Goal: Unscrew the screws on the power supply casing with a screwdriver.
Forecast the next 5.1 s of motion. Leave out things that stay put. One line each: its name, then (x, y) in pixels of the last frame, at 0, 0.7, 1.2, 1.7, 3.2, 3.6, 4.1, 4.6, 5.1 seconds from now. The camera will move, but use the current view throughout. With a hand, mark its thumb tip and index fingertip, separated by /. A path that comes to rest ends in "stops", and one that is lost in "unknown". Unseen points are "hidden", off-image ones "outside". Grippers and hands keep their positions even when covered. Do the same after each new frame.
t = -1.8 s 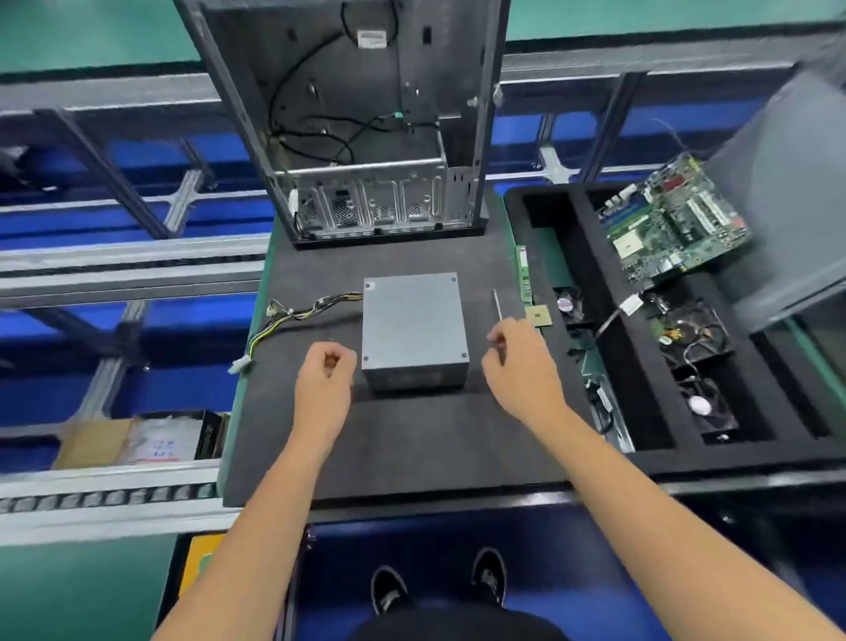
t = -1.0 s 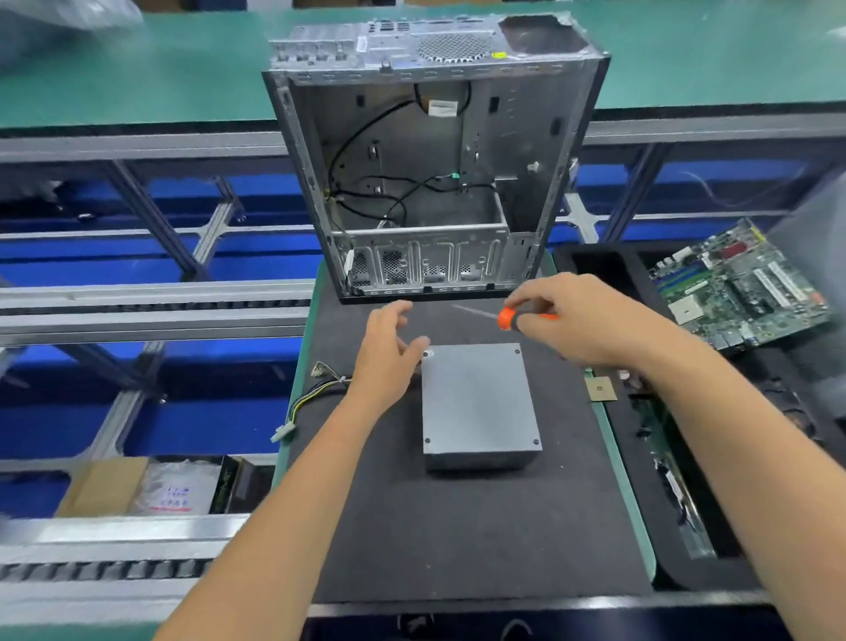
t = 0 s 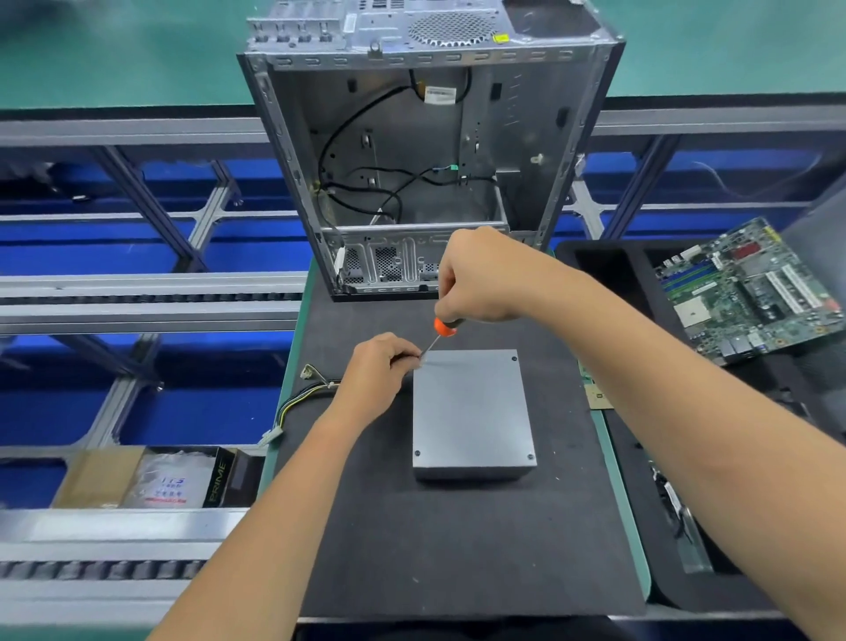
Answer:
orange and black screwdriver: (444, 325) (440, 320) (426, 316) (413, 322) stops
left hand: (412, 355)/(418, 355) (412, 357)/(419, 356) (410, 363)/(420, 358) (419, 357)/(414, 366) (417, 364)/(414, 361) (414, 369)/(415, 364) stops
right hand: (444, 313)/(455, 299) (438, 303)/(442, 292) (415, 281)/(434, 286) (408, 302)/(409, 284) (408, 281)/(391, 278) (405, 282)/(389, 276) (410, 295)/(400, 282) (386, 271)/(407, 265) (412, 291)/(397, 280)

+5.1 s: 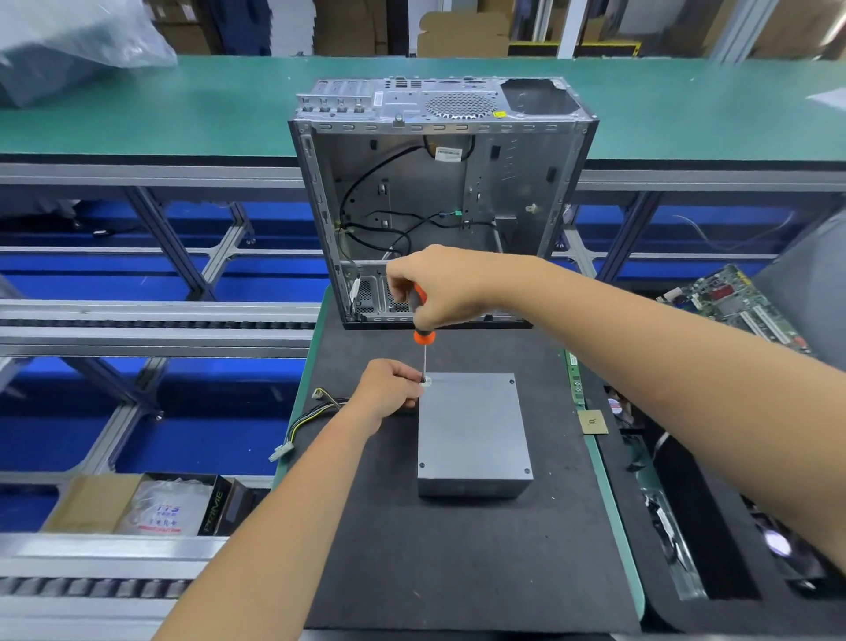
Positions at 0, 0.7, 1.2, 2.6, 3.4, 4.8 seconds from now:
orange and black screwdriver: (424, 336) (424, 335) (428, 333) (431, 334) (429, 333) (398, 374)
left hand: (416, 392)/(419, 383) (415, 391)/(419, 381) (416, 387)/(419, 382) (423, 379)/(427, 383) (419, 381)/(426, 382) (321, 450)/(330, 448)
right hand: (423, 312)/(411, 302) (418, 314)/(403, 294) (403, 301)/(420, 291) (407, 292)/(431, 295) (423, 302)/(421, 298) (394, 378)/(409, 355)

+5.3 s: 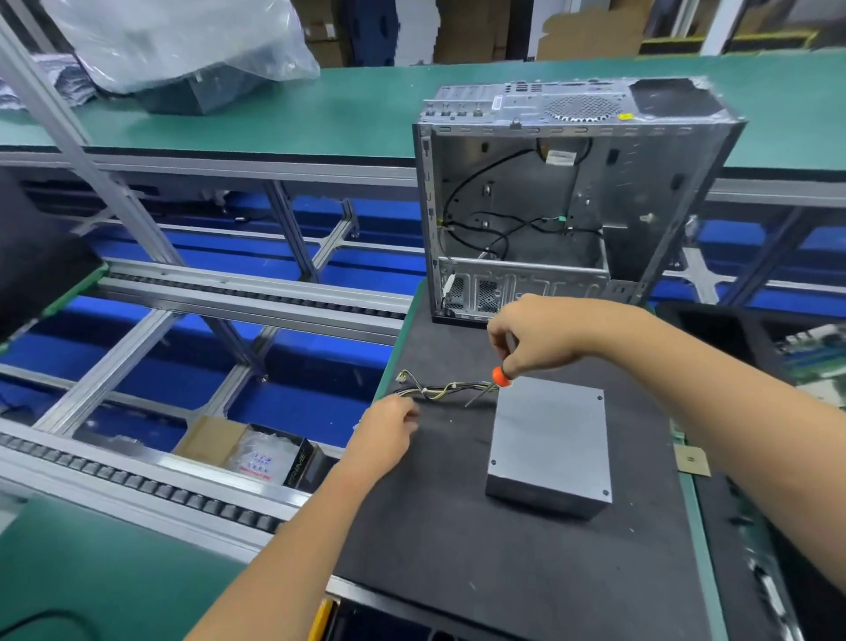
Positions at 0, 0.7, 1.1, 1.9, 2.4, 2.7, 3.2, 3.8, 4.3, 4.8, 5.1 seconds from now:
orange and black screwdriver: (501, 375) (504, 417) (508, 422) (516, 425) (505, 426) (508, 425) (501, 426) (503, 426) (501, 428) (506, 427) (509, 431)
left hand: (410, 420)/(416, 411) (488, 456)/(494, 463) (488, 458)/(494, 465) (471, 452)/(491, 461) (486, 463)/(491, 467) (486, 461)/(491, 466) (489, 467)/(488, 471) (482, 465)/(486, 464) stops
right hand: (500, 378)/(508, 361) (496, 390)/(510, 394) (496, 398)/(514, 401) (501, 395)/(528, 407) (507, 404)/(516, 400) (501, 399)/(519, 398) (507, 409)/(502, 415) (489, 403)/(513, 398) (497, 399)/(492, 390) (503, 407)/(502, 392) (518, 413)/(495, 399)

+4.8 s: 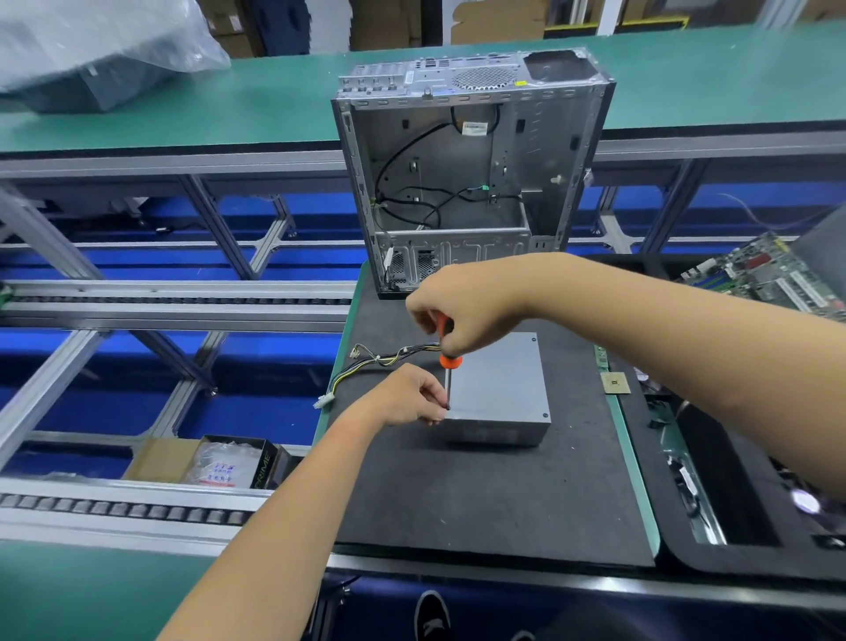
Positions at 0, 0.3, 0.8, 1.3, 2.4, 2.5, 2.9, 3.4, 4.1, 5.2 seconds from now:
right hand: (444, 343)/(442, 330) (457, 345)/(436, 335) (428, 324)/(444, 319) (434, 316)/(440, 318) (432, 322)/(449, 321) (450, 337)/(440, 328) (451, 344)/(442, 329) (458, 349)/(437, 332) (421, 315)/(449, 316) (426, 331)/(451, 322)

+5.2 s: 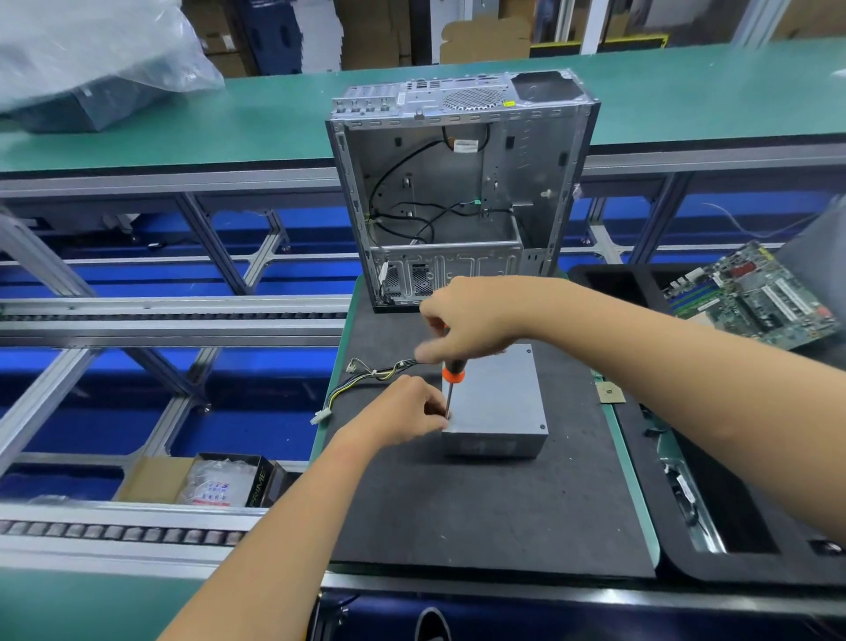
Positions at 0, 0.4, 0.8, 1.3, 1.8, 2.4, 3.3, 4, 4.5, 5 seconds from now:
orange and black screwdriver: (453, 374) (452, 373) (440, 348) (414, 344) (416, 344) (443, 310) (552, 297) stops
left hand: (443, 421)/(444, 424) (446, 420)/(433, 425) (411, 387)/(402, 388) (354, 409)/(358, 409) (347, 412)/(355, 415) (391, 342)/(403, 340) (523, 343)/(528, 343) stops
right hand: (423, 346)/(448, 336) (435, 347)/(447, 336) (444, 336)/(459, 318) (415, 345)/(432, 326) (417, 345)/(431, 328) (441, 305)/(449, 290) (546, 278)/(558, 277) (540, 278)/(553, 275) (543, 273)/(557, 274) (552, 288)/(546, 283)

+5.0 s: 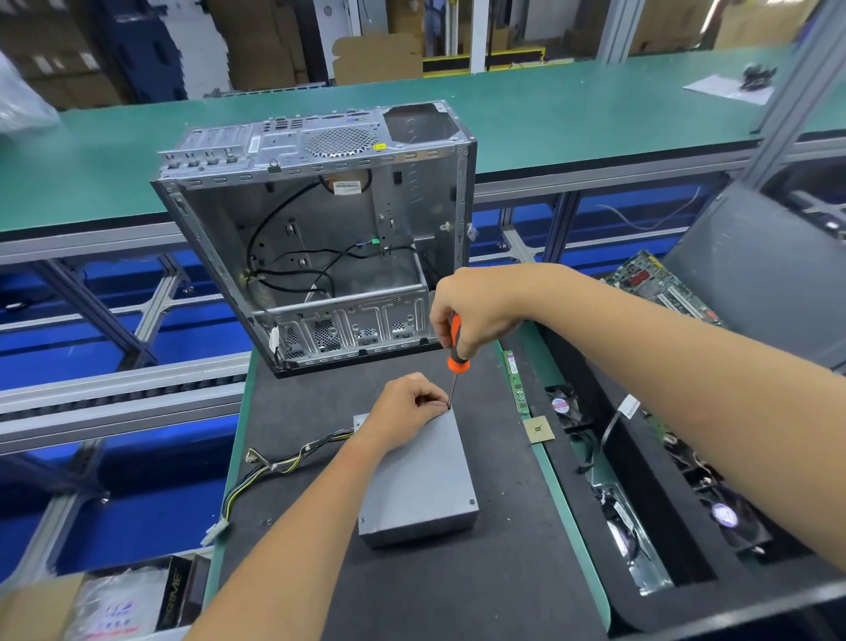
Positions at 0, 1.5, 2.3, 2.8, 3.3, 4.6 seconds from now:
right hand: (457, 355)/(449, 349) (429, 323)/(426, 315) (420, 333)/(461, 327) (436, 316)/(449, 316) (450, 346)/(436, 333) (436, 336)/(426, 324)

